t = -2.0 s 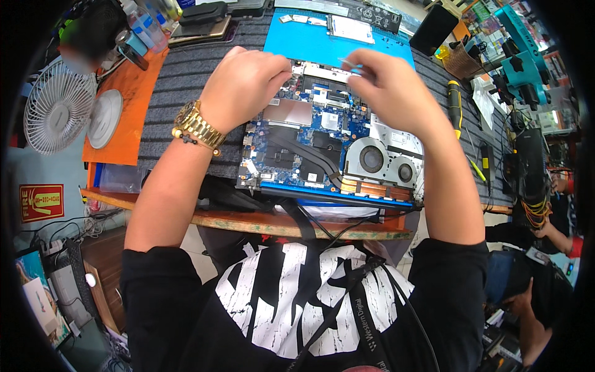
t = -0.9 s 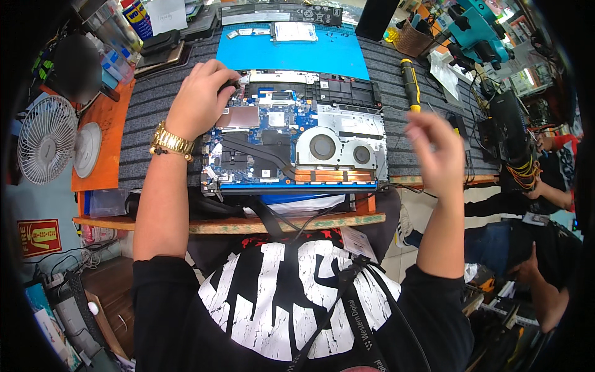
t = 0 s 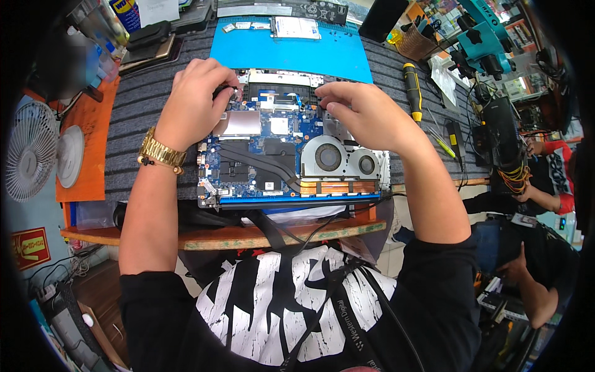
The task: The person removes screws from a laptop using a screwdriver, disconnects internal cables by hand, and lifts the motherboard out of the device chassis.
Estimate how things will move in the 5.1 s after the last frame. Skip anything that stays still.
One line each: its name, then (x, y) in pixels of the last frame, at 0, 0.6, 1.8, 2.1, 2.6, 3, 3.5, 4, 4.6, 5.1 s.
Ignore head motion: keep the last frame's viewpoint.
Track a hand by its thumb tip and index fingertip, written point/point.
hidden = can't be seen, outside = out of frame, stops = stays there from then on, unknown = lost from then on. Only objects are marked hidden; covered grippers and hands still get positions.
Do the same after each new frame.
blue laptop motherboard with cooling fans: (279, 151) (279, 151) (281, 148) (279, 145) (279, 140) (277, 140) (278, 141) (278, 135) (277, 103) (276, 81)
left hand: (227, 89)/(231, 83) (228, 82)/(233, 72) (239, 91)/(239, 86) (244, 95)/(243, 93) (214, 79)/(206, 88) (209, 94)/(202, 110) (208, 93)/(203, 111) (211, 85)/(205, 103) (196, 55)/(200, 65) (175, 40)/(181, 50)
right hand: (332, 105)/(323, 93) (330, 101)/(323, 92) (341, 91)/(335, 94) (336, 97)/(328, 98) (326, 103)/(325, 104) (327, 97)/(326, 101) (327, 97)/(323, 100) (330, 91)/(327, 96) (349, 60)/(344, 65) (367, 40)/(357, 37)

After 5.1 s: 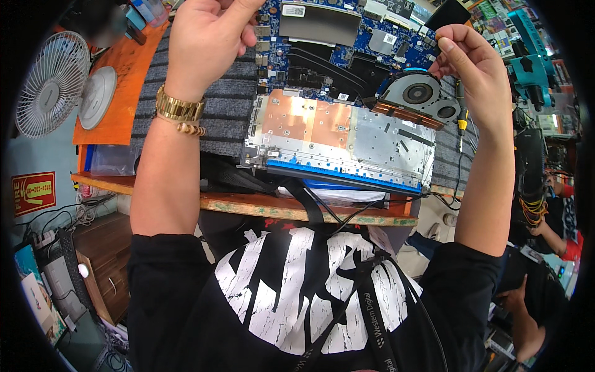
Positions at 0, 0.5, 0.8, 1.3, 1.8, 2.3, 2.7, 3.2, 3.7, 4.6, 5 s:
blue laptop motherboard with cooling fans: (351, 54) (353, 56) (356, 62) (350, 89) (342, 124) (337, 137) (330, 143) (327, 145) (323, 147) stops
left hand: outside outside/(258, 2) (253, 7)/(256, 6) (252, 49)/(248, 47) (238, 112)/(235, 96) (233, 145)/(231, 129) (239, 167)/(232, 146) (235, 175)/(232, 153) stops
right hand: (442, 40)/(431, 35) (447, 43)/(437, 38) (450, 65)/(444, 55) (439, 101)/(438, 91) (423, 154)/(432, 142) (398, 178)/(415, 147) (399, 174)/(408, 156) (400, 175)/(408, 161) stops

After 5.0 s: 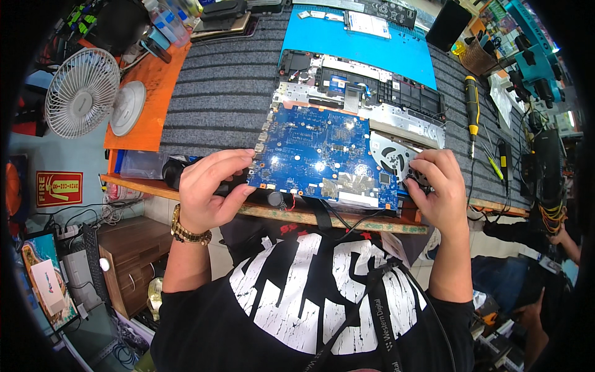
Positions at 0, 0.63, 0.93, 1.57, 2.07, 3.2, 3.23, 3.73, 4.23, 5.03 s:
left hand: (251, 182)/(246, 158) (254, 189)/(247, 165) (255, 191)/(249, 166) (255, 192)/(248, 167) (254, 191)/(248, 166) (253, 195)/(247, 172) (253, 195)/(247, 171) (256, 199)/(247, 179) stops

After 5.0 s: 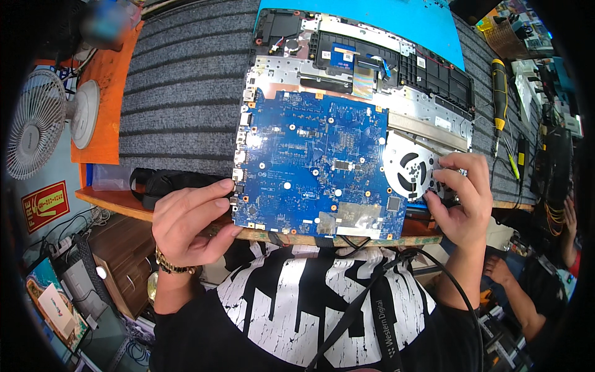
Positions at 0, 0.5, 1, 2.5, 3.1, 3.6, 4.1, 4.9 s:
blue laptop motherboard with cooling fans: (328, 166) (328, 165) (328, 165) (329, 164) (330, 163) (337, 164) (349, 122) (368, 69)
left hand: (239, 220)/(222, 202) (238, 219)/(222, 202) (237, 220)/(223, 201) (238, 218)/(223, 201) (237, 219)/(222, 201) (222, 203)/(212, 184) (192, 128)/(192, 113) (209, 35)/(213, 17)

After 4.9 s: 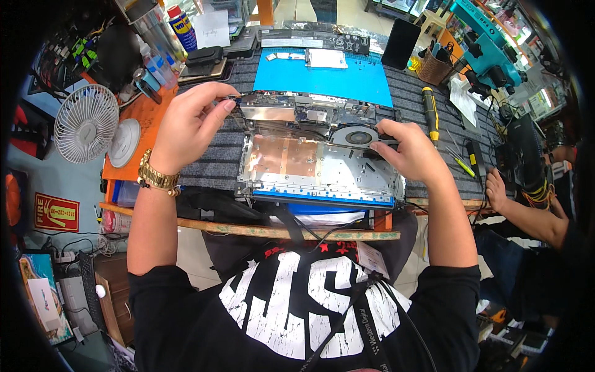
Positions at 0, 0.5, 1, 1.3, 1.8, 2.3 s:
blue laptop motherboard with cooling fans: (307, 118) (309, 112) (311, 112) (312, 112) (313, 50) (308, 26)
left hand: (230, 104)/(231, 95) (235, 92)/(235, 87) (235, 89)/(236, 86) (235, 88)/(237, 85) (240, 26)/(242, 25) (259, 9)/(258, 10)
right hand: (375, 147)/(379, 135) (378, 140)/(381, 131) (374, 145)/(375, 129) (379, 149)/(377, 133) (381, 88)/(376, 70) (363, 49)/(362, 40)

